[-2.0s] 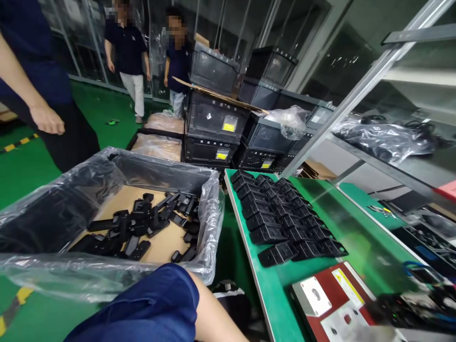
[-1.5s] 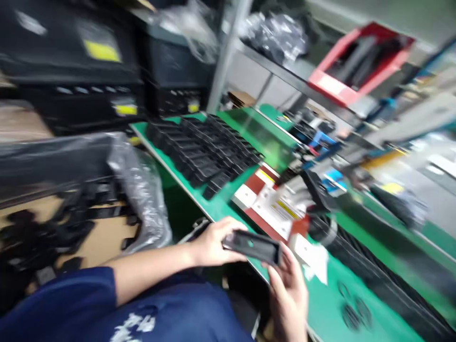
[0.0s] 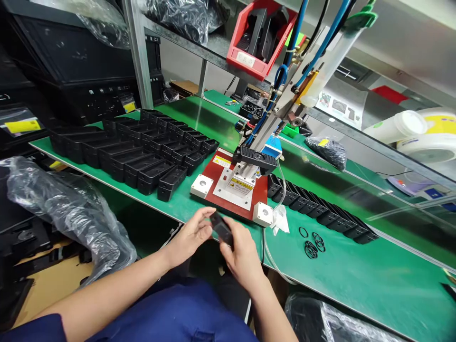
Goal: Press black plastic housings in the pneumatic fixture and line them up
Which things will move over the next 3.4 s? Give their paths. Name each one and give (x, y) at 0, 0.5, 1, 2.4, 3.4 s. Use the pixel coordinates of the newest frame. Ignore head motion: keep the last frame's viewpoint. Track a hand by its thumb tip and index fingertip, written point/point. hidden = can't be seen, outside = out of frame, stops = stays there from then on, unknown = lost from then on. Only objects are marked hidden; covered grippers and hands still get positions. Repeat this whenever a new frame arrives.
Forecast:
black plastic housing: (222, 228) (229, 226) (255, 185) hidden hidden
left hand: (216, 228)/(219, 215) (224, 223)/(220, 204) (236, 178)/(240, 169) (258, 140)/(260, 141) unknown
right hand: (221, 238)/(220, 219) (238, 238)/(249, 212) (265, 198)/(280, 174) (269, 157)/(272, 145) unknown

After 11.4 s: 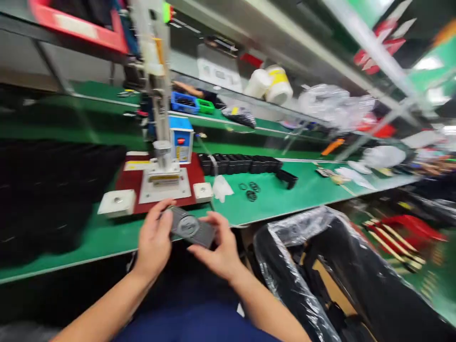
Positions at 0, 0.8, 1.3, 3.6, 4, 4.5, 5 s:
black plastic housing: (190, 227) (186, 225) (194, 227) (205, 227) (206, 227) (206, 228) (201, 235)
left hand: (172, 211)/(173, 202) (181, 227)/(193, 236) (179, 221)/(195, 250) unknown
right hand: (184, 255)/(205, 217) (185, 225)/(190, 204) (196, 210)/(204, 220) (196, 224)/(210, 217) (196, 225)/(210, 216) (199, 229)/(211, 214) (211, 234)/(212, 210)

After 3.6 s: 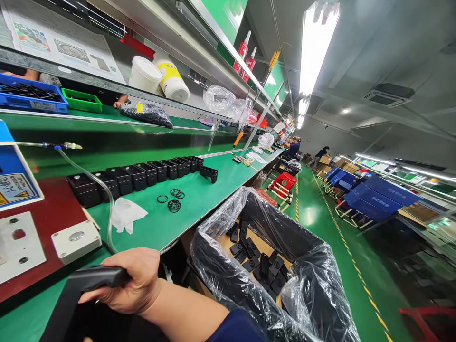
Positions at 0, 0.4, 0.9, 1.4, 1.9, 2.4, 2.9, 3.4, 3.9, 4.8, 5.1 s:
black plastic housing: (84, 294) (84, 295) (83, 296) (61, 325) outside outside (3, 330) outside outside outside outside
right hand: (49, 307)/(97, 269) (50, 309)/(96, 268) (54, 315)/(97, 265) (82, 309)/(83, 267) (26, 330)/(33, 281) (41, 297)/(41, 268) (45, 299)/(52, 265) (45, 300)/(37, 274) outside outside outside

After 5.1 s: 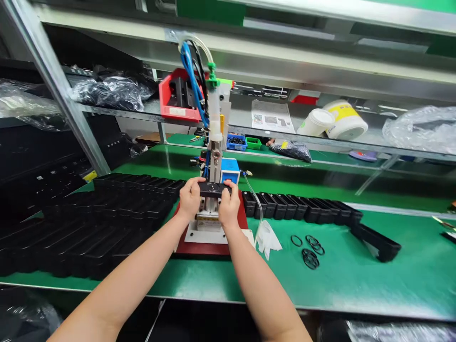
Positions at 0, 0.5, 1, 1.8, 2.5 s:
thin black ring: (296, 240) (296, 240) (296, 240) (225, 191) hidden
left hand: (195, 181)/(204, 180) (193, 185)/(203, 181) (178, 236)/(178, 222) (179, 262)/(184, 261) (181, 261)/(183, 262)
right hand: (226, 187)/(223, 182) (226, 189)/(224, 181) (273, 218)/(276, 211) (228, 199)/(226, 201) (202, 193)/(206, 180)

